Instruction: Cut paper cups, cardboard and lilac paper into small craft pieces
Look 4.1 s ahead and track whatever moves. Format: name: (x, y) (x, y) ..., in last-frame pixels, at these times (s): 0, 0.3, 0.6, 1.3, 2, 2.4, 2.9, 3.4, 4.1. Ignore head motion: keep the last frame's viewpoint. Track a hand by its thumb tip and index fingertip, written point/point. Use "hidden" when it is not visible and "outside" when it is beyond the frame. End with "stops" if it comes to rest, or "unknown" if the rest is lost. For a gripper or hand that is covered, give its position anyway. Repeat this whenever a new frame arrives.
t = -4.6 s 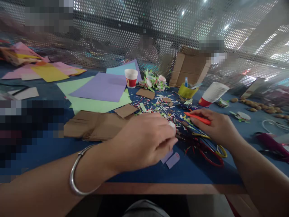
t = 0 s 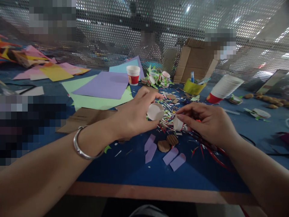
white paper cup bottom: (155, 112) (153, 107) (152, 110) (152, 108) (153, 118) (151, 122) stops
white paper cup bottom: (178, 122) (172, 123) (173, 123) (173, 119) stops
small round cardboard piece: (163, 146) (163, 146) (163, 146) (163, 146) (163, 146) (163, 146) (165, 146) (164, 133) (174, 123)
left hand: (159, 120)/(163, 100) (157, 117)/(160, 100) (155, 117)/(160, 104) (155, 116)/(158, 98) (155, 126)/(157, 112) (153, 114)/(153, 115) (167, 142)/(164, 136) (166, 138)/(170, 139) (172, 126)/(179, 118)
right hand: (179, 116)/(177, 115) (177, 118)/(171, 115) (178, 118)/(173, 115) (178, 115)/(179, 114) (178, 125)/(174, 126) (184, 116)/(180, 115) (180, 121)/(177, 122) (185, 115)/(184, 117) (178, 123)/(182, 126)

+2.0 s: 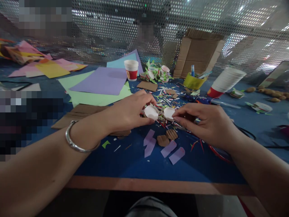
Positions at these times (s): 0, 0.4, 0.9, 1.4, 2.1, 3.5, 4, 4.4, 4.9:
small round cardboard piece: (163, 140) (163, 140) (164, 141) (162, 127) (173, 118) (158, 100) (155, 98) (155, 100) (156, 102)
blue hot glue gun: (201, 101) (201, 101) (201, 101) (201, 101) (201, 101) (201, 101) (211, 97) (239, 67) (262, 54)
left hand: (154, 121)/(156, 107) (151, 109)/(151, 109) (166, 136)/(163, 131) (164, 133)/(169, 133) (170, 119)/(177, 112) (163, 102)/(160, 100) (161, 99)/(158, 98) (160, 101)/(157, 97) (160, 103)/(161, 94)
right hand: (176, 119)/(172, 120) (182, 110)/(179, 109) (179, 115)/(175, 116) (184, 109)/(183, 111) (176, 116)/(180, 120) (208, 102)/(213, 104) (208, 99)/(212, 105) (233, 76)/(230, 86) (247, 70)/(241, 77)

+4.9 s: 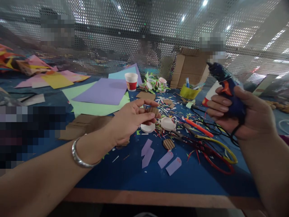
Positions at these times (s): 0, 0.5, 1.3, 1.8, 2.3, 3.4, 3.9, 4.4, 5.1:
blue hot glue gun: (228, 87) (238, 84) (200, 110) (198, 113) (199, 113) (197, 115) (195, 115) (201, 104) (198, 114)
left hand: (157, 114)/(158, 106) (161, 120)/(159, 108) (158, 118)/(158, 105) (159, 118)/(159, 106) (160, 118)/(158, 106) (158, 118)/(159, 107) (155, 117)/(158, 107) (161, 119)/(158, 105) (160, 120)/(159, 108)
right hand: (230, 88)/(227, 93) (243, 87)/(233, 94) (186, 124)/(182, 121) (185, 126)/(180, 119) (186, 125)/(185, 127) (186, 125)/(188, 129) (186, 123)/(183, 124) (189, 111)/(200, 121) (191, 114)/(204, 122)

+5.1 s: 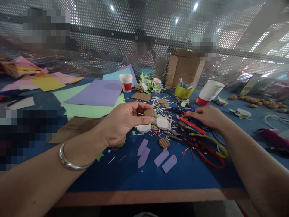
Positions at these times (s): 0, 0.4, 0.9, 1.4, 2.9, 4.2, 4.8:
small round cardboard piece: (150, 113) (148, 112) (150, 115) (152, 118) (155, 124) (155, 124) (156, 126)
blue hot glue gun: (192, 113) (186, 115) stops
lilac paper strip with rounded end: (161, 158) (161, 158) (161, 158) (158, 150) (160, 130) (158, 129) (160, 132)
left hand: (155, 120)/(153, 108) (154, 118)/(152, 107) (155, 122)/(154, 110) (158, 127)/(155, 114) (165, 135)/(157, 121) (163, 132)/(157, 122) (163, 135)/(159, 125)
right hand: (186, 113)/(197, 120) (165, 134)/(164, 134) (166, 156)/(164, 152) (164, 150)/(166, 152) (160, 133)/(166, 140) (159, 130)/(162, 134) (160, 129)/(162, 135)

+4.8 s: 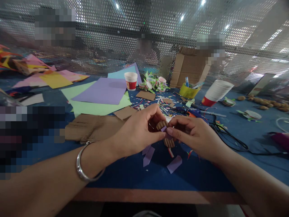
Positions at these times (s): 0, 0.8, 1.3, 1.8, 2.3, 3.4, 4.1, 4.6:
lilac paper strip with rounded end: (166, 132) (168, 134) (169, 135) (168, 126) (170, 128) (176, 134) (171, 132) (170, 125)
left hand: (169, 135)/(165, 124) (168, 130)/(163, 123) (169, 131)/(166, 121) (165, 119)/(163, 114) (164, 117)/(166, 118) (168, 124)/(171, 129) (166, 121)/(165, 115) (165, 119)/(162, 110)
right hand: (166, 129)/(168, 135) (166, 131)/(169, 137) (167, 130)/(171, 137) (170, 124)/(170, 129) (172, 131)/(165, 123) (172, 133)/(167, 130) (176, 129)/(165, 124) (176, 120)/(170, 119)

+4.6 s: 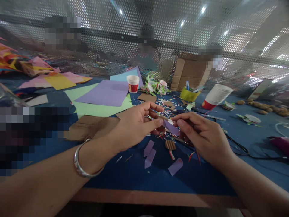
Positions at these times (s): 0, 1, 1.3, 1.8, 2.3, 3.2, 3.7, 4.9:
small round cardboard piece: (161, 124) (169, 126) (168, 127) (167, 127) (168, 127) (169, 122) (169, 128) (160, 116)
lilac paper strip with rounded end: (171, 128) (178, 139) (177, 139) (177, 140) (175, 141) (174, 132) (179, 119) (160, 104)
left hand: (167, 121)/(164, 112) (170, 129)/(174, 122) (170, 131)/(175, 121) (173, 133)/(175, 121) (171, 133)/(175, 123) (166, 124)/(170, 119) (170, 124)/(174, 122) (162, 114)/(157, 112)
right hand: (178, 123)/(172, 121) (169, 132)/(173, 133) (167, 132)/(171, 133) (166, 135)/(172, 134) (165, 136)/(173, 136) (173, 127)/(172, 125) (174, 128)/(174, 129) (156, 146)/(149, 143)

